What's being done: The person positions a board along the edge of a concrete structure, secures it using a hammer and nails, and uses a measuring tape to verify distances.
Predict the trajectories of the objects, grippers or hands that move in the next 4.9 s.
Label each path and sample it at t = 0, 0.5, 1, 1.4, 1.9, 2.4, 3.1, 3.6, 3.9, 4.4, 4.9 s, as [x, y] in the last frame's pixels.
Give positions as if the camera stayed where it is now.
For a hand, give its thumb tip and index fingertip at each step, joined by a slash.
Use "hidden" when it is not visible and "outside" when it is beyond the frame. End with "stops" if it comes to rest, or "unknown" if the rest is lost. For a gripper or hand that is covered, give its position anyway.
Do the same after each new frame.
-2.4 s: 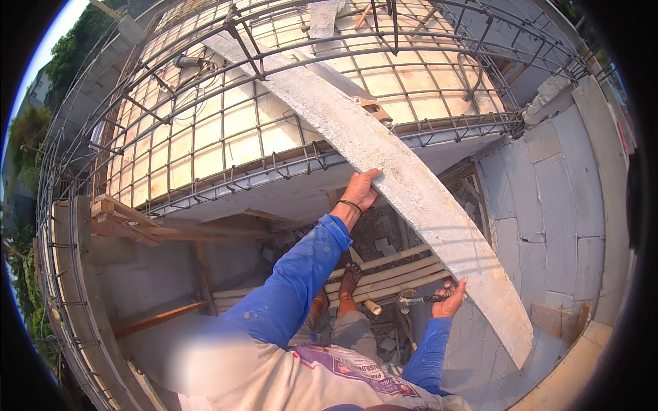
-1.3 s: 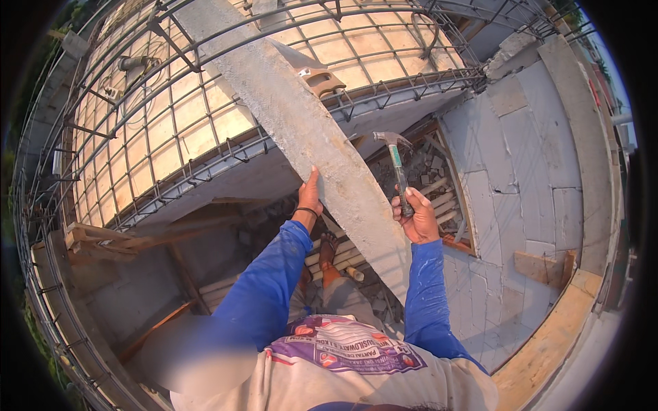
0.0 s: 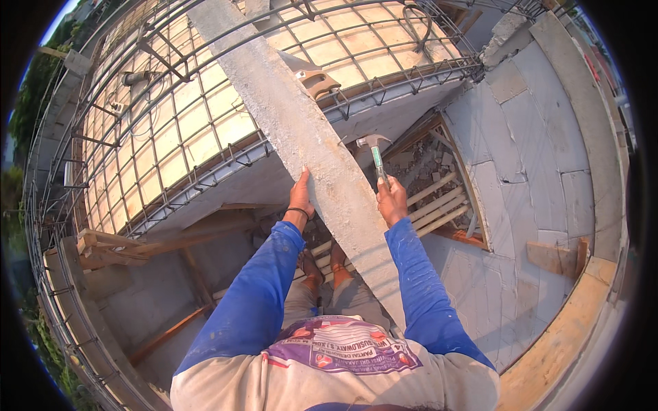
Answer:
long grey cement-stained wooden board: [324, 164] [322, 166] [321, 167] [320, 168] [318, 162] [320, 158] [336, 210] [328, 200] [276, 156] [251, 166] [252, 175]
claw hammer with green and black handle: [377, 159] [401, 137] [435, 120] [409, 143] [348, 164] [371, 139] [402, 207] [416, 226] [410, 203] [347, 138] [305, 148]
left hand: [306, 165]/[314, 168] [304, 170]/[312, 173] [302, 170]/[311, 173] [300, 172]/[309, 175] [304, 169]/[312, 172] [314, 172]/[323, 175] [242, 143]/[254, 157] [276, 170]/[285, 168] [274, 176]/[281, 172] [310, 214]/[312, 213] [319, 228]/[322, 226]
right hand: [379, 180]/[380, 177] [398, 166]/[402, 160] [420, 150]/[421, 144] [379, 172]/[386, 166] [354, 191]/[365, 184] [362, 158]/[378, 154] [393, 227]/[405, 225] [412, 237]/[417, 240] [406, 215]/[411, 217] [342, 167]/[349, 164] [303, 170]/[310, 169]

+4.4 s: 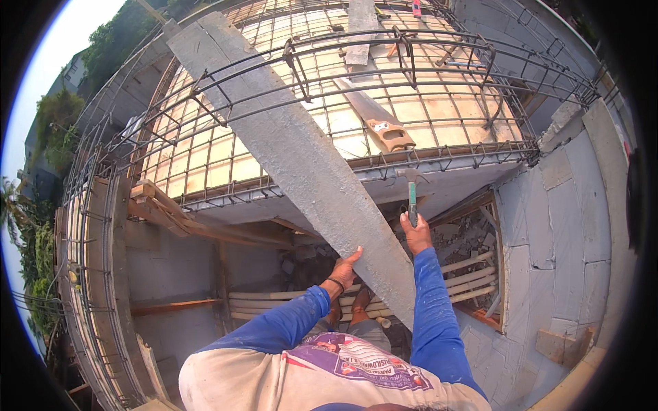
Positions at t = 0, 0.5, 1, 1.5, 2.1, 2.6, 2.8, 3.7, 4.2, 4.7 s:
long grey cement-stained wooden board: [324, 190] [319, 199] [324, 206] [314, 241] [332, 274] [338, 276] [339, 277] [360, 286] [375, 242] [367, 228]
claw hammer with green and black handle: [412, 193] [374, 191] [386, 215] [386, 243] [372, 251] [376, 251] [376, 253] [411, 265] [464, 265] [455, 235]
long steel nail: hidden hidden hidden hidden hidden hidden hidden [268, 203] [278, 163] [294, 107]
left hand: [360, 249]/[361, 249] [363, 264]/[365, 264] [222, 169]/[224, 169] [230, 203]/[235, 204] [206, 215]/[210, 212] [214, 218]/[220, 214] [216, 224]/[222, 220] [206, 208]/[221, 190] [293, 159]/[307, 145] [315, 158]/[322, 147]
right hand: [401, 216]/[406, 216] [366, 209]/[371, 211] [379, 230]/[385, 231] [377, 261]/[385, 259] [362, 270]/[378, 265] [367, 270]/[377, 266] [368, 267]/[380, 267] [394, 288]/[411, 280] [444, 282]/[448, 284] [430, 264]/[417, 256]

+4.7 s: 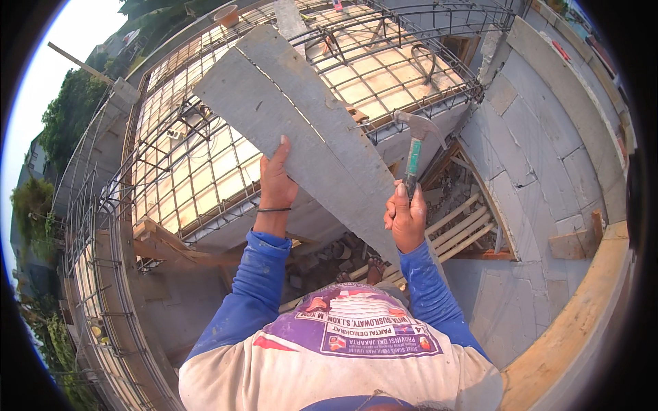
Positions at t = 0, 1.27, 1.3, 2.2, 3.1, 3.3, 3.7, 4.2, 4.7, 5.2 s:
long grey cement-stained wooden board: [344, 180] [345, 183] [346, 182] [337, 181] [350, 187] [351, 201] [349, 201] [345, 205] [323, 203] [326, 192]
claw hammer with green and black handle: [414, 156] [406, 165] [415, 164] [348, 120] [356, 111] hidden hidden hidden [355, 156] [364, 118]
long steel nail: [258, 106] [256, 113] [256, 111] [279, 101] [254, 154] hidden hidden hidden [240, 190] [246, 179]
left hand: [285, 138]/[288, 131] [284, 145]/[289, 136] [285, 144]/[290, 135] [303, 141]/[310, 132] [290, 171]/[287, 151] [292, 183]/[289, 163] [281, 194]/[280, 173] [284, 199]/[285, 179] [276, 208]/[272, 187] [281, 197]/[279, 179]
right hand: [404, 185]/[393, 187] [399, 195]/[389, 201] [405, 193]/[393, 198] [344, 174]/[347, 168] [362, 148]/[351, 145] [347, 168]/[333, 160] [328, 171]/[315, 168] [317, 179]/[310, 177] [356, 173]/[359, 175] [365, 136]/[371, 132]

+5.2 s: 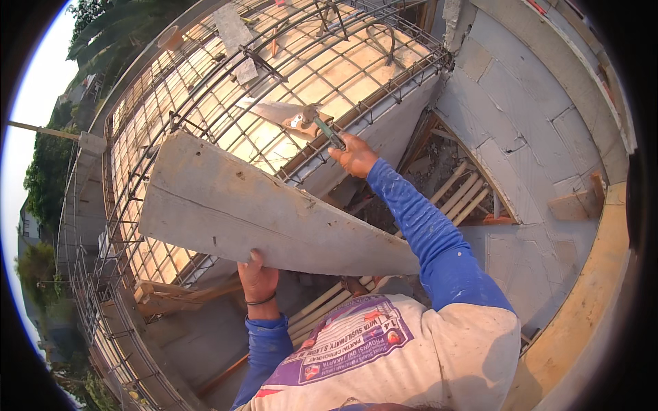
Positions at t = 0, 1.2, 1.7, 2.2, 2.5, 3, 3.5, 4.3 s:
long grey cement-stained wooden board: [298, 231] [310, 211] [312, 202] [307, 206] [306, 198] [319, 206] [337, 206] [311, 199]
claw hammer with green and black handle: [324, 128] [302, 194] [398, 219] [298, 183] [290, 185] [366, 154] [397, 154] [390, 148]
long steel nail: [214, 240] [252, 168] [247, 165] hidden hidden hidden hidden hidden
left hand: [252, 251]/[247, 228] [277, 200]/[285, 185] [282, 199]/[281, 184] [276, 194]/[283, 182] [281, 193]/[287, 182] [282, 199]/[287, 184] [250, 167]/[266, 155] [240, 173]/[261, 166]
right hand: [329, 150]/[336, 141] [315, 231]/[317, 205] [367, 248]/[366, 216] [318, 222]/[324, 201] [310, 216]/[314, 196] [362, 174]/[362, 169] [383, 175]/[382, 174] [376, 168]/[376, 169]

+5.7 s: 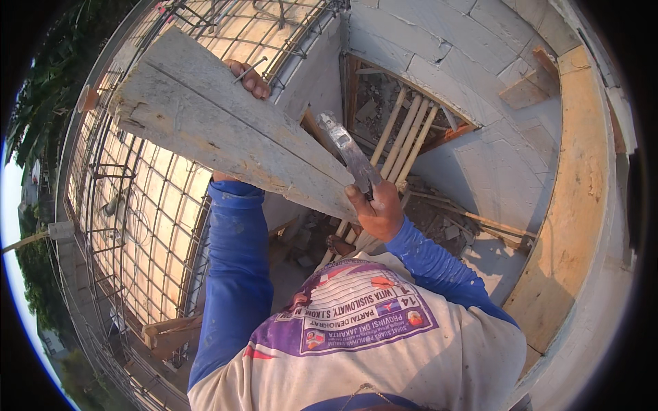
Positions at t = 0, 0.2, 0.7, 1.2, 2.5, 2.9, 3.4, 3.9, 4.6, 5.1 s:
long grey cement-stained wooden board: [288, 156] [281, 170] [305, 165] [328, 173] [302, 245] [294, 257] [259, 278] [253, 285] [257, 262] [265, 269]
claw hammer with green and black handle: [355, 164] [336, 102] [329, 46] [362, 54] [331, 184] [314, 196] [338, 197] [367, 227] [345, 112] [264, 179]
long steel nail: [250, 69] [245, 82] [291, 67] [311, 79] [295, 214] [281, 225] [298, 225] [287, 181] [271, 113] [227, 174]
left hand: [213, 79]/[235, 71] [203, 92]/[238, 81] [247, 56]/[277, 53] [273, 55]/[304, 54] [260, 156]/[313, 156] [220, 199]/[283, 184] [182, 225]/[262, 207] [206, 225]/[261, 231] [196, 175]/[238, 148] [202, 170]/[247, 152]
right hand: [346, 187]/[353, 169] [337, 129]/[346, 117] [346, 68]/[362, 59] [374, 77]/[383, 66] [320, 226]/[321, 210] [303, 232]/[313, 219] [326, 239]/[335, 225] [344, 242]/[335, 230] [312, 128]/[308, 121] [234, 194]/[225, 156]

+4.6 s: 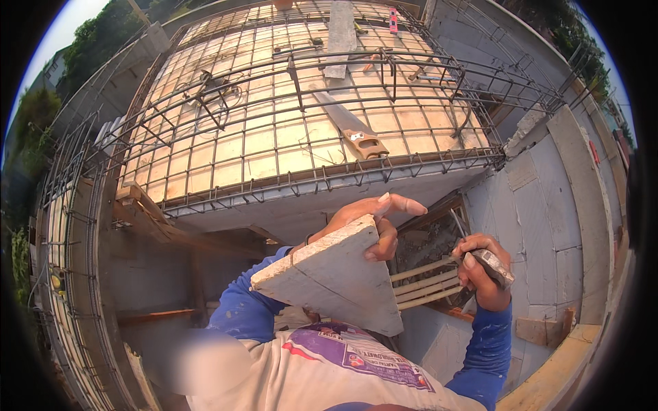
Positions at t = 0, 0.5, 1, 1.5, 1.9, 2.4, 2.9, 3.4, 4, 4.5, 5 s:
long grey cement-stained wooden board: [347, 288] [344, 296] [355, 284] [350, 282] [346, 268] [347, 260] [349, 264] [356, 266] [361, 263] [364, 238] [349, 143]
claw hammer with green and black handle: [489, 269] [449, 267] [419, 274] [397, 281] [405, 277] [406, 271] [371, 244] [418, 319] [395, 283] [400, 259] [403, 167]
long steel nail: [458, 223] [413, 227] [394, 218] [401, 218] [328, 203] hidden hidden hidden hidden hidden hidden
left hand: [385, 196]/[420, 215] [394, 200]/[424, 224] [371, 188]/[402, 213] [377, 184]/[410, 213] [323, 175]/[332, 184] [341, 186]/[340, 181] [323, 277]/[319, 268] [328, 265]/[324, 253] [286, 219]/[292, 206] [281, 185]/[261, 146] [344, 189]/[332, 182]
right hand: [469, 258]/[467, 250] [434, 257]/[427, 219] [411, 259]/[409, 240] [385, 276]/[385, 259] [394, 269]/[394, 256] [395, 263]/[395, 251] [362, 235]/[370, 226] [411, 313]/[416, 316] [392, 278]/[397, 268] [394, 250]/[402, 241] [397, 151]/[396, 152]

